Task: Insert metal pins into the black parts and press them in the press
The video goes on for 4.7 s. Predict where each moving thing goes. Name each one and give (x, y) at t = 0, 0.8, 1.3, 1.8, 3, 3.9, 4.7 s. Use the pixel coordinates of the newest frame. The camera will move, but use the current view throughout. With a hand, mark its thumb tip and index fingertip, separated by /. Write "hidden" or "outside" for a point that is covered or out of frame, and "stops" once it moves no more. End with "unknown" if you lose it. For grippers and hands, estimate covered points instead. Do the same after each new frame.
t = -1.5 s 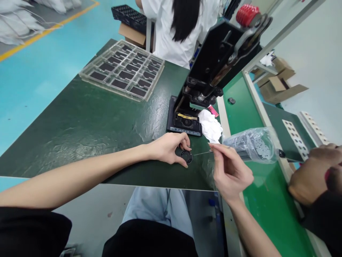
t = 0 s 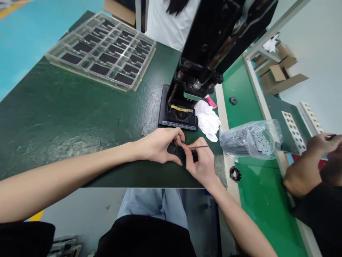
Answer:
thin metal rod tool: (196, 147) (217, 143) (183, 175) (184, 172) hidden (303, 39) (186, 109)
black round plastic part: (180, 153) (167, 121) (155, 105) (159, 107) (278, 145) stops
left hand: (181, 166)/(182, 143) (185, 130)/(175, 114) (194, 117)/(181, 104) (191, 121)/(179, 103) (176, 123)/(161, 100) (177, 122)/(161, 102) (176, 117)/(179, 109)
right hand: (186, 146)/(187, 153) (209, 142)/(204, 131) (182, 160)/(179, 164) (187, 156)/(182, 157) unknown

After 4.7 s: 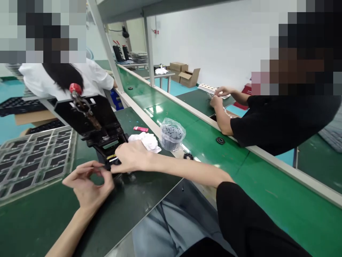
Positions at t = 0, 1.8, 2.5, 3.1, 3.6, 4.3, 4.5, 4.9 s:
thin metal rod tool: (113, 158) (192, 174) (147, 146) (125, 150) (146, 166) (141, 172) (137, 174) (153, 162)
black round plastic part: hidden (175, 163) (143, 183) (144, 182) (147, 184) stops
left hand: (106, 171)/(97, 169) (128, 174)/(126, 189) (143, 188)/(141, 177) (134, 193)/(139, 176) (146, 197)/(139, 176) (146, 195)/(138, 174) (146, 195)/(137, 175) (147, 195)/(137, 177)
right hand: (109, 171)/(120, 162) (181, 163)/(178, 161) (143, 147)/(136, 153) (115, 156)/(117, 158) (138, 171)/(145, 174) (135, 176)/(140, 180) (133, 177)/(140, 182) (147, 159)/(140, 157)

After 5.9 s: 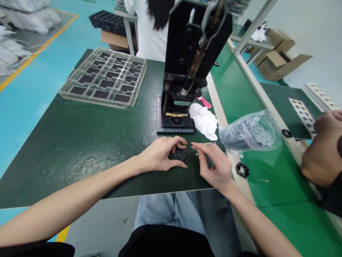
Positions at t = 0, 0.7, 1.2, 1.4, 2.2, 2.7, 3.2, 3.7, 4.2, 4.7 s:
thin metal rod tool: (202, 147) (195, 147) (194, 149) (222, 134) (214, 147) (240, 149) (228, 138) (209, 120) outside hidden
black round plastic part: (181, 155) (181, 155) (180, 156) (180, 155) (179, 118) (178, 119) (175, 121) (175, 121) (175, 121) (175, 117)
press lever with red handle: outside outside outside outside outside outside (210, 29) (210, 71) outside outside
left hand: (187, 169)/(185, 146) (186, 168)/(185, 146) (185, 167)/(184, 149) (186, 167)/(183, 148) (186, 122)/(172, 107) (178, 125)/(163, 113) (179, 130)/(160, 117) (180, 130)/(161, 117) (179, 129)/(159, 118) (179, 131)/(158, 114)
right hand: (201, 151)/(191, 146) (193, 151)/(194, 155) (189, 153)/(193, 160) (205, 139)/(207, 146) (213, 139)/(200, 135) (235, 140)/(216, 141) unknown

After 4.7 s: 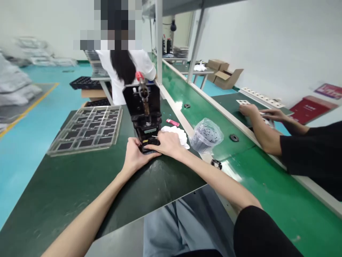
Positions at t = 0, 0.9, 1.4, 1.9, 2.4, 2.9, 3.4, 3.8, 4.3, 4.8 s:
thin metal rod tool: hidden hidden hidden (201, 168) (196, 149) (161, 136) (173, 129) (184, 160) (182, 160) (181, 162)
black round plastic part: (152, 142) (242, 120) (240, 124) stops
black round plastic part: (216, 165) (216, 165) (217, 163) (197, 168) (169, 172) (170, 177) (169, 176) (171, 175) stops
left hand: (158, 152)/(137, 145) (160, 149)/(143, 142) (163, 153)/(159, 154) (170, 169)/(174, 168) (165, 172)/(174, 166) (175, 184)/(175, 172) (175, 186)/(173, 169) (175, 185)/(172, 166) stops
right hand: (144, 145)/(158, 139) (240, 122)/(246, 124) (220, 165)/(222, 161) (193, 173)/(195, 159) (194, 152)/(188, 155) (158, 133)/(158, 140) (162, 133)/(160, 136) (175, 163)/(178, 168) stops

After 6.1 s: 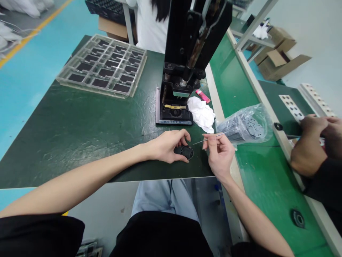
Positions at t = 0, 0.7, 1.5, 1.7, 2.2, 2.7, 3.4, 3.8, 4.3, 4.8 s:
thin metal rod tool: (207, 139) (203, 142) (338, 164) (306, 165) (258, 166) (230, 167) hidden hidden hidden hidden
black round plastic part: (185, 152) (185, 151) (186, 150) (186, 148) (173, 110) (175, 112) stops
black round plastic part: (237, 97) (237, 97) (237, 97) (237, 97) (256, 153) (222, 171) (203, 161) stops
press lever with red handle: outside outside outside outside outside outside (218, 27) (221, 49) outside outside
left hand: (188, 164)/(188, 143) (188, 164)/(188, 142) (189, 162)/(187, 141) (191, 160)/(189, 139) (177, 117)/(167, 100) (177, 118)/(168, 104) (176, 122)/(161, 105) (177, 122)/(160, 106) (177, 122)/(159, 107) (175, 120)/(161, 108)
right hand: (209, 135)/(206, 144) (198, 142)/(197, 148) (329, 160)/(291, 154) (295, 145)/(279, 144) (244, 151)/(247, 151) (214, 172)/(220, 163) unknown

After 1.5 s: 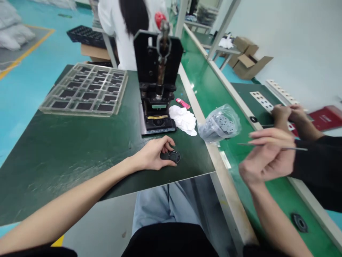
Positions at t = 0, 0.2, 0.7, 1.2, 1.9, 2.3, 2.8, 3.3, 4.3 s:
thin metal rod tool: (275, 146) (259, 151) (230, 160) (212, 165) hidden hidden hidden hidden hidden
black round plastic part: (172, 156) (172, 154) (155, 122) (158, 123) (158, 123) (158, 123) (158, 123) (159, 122) (261, 128)
black round plastic part: (198, 113) (198, 113) (230, 148) (203, 169) (189, 163) (189, 163) (189, 163) (189, 163) hidden
press lever with red handle: (160, 20) (160, 20) (160, 20) (160, 20) (176, 54) (183, 69) outside (158, 20) (158, 20)
left hand: (177, 167)/(172, 147) (178, 164)/(173, 146) (159, 127)/(148, 114) (160, 128)/(150, 116) (160, 131)/(144, 118) (161, 131)/(143, 119) (161, 131)/(142, 120) (158, 129)/(143, 121) (183, 172)/(199, 165)
right hand: (269, 145)/(248, 145) (259, 135)/(251, 136) (224, 148)/(230, 147) (199, 172)/(203, 162) unknown

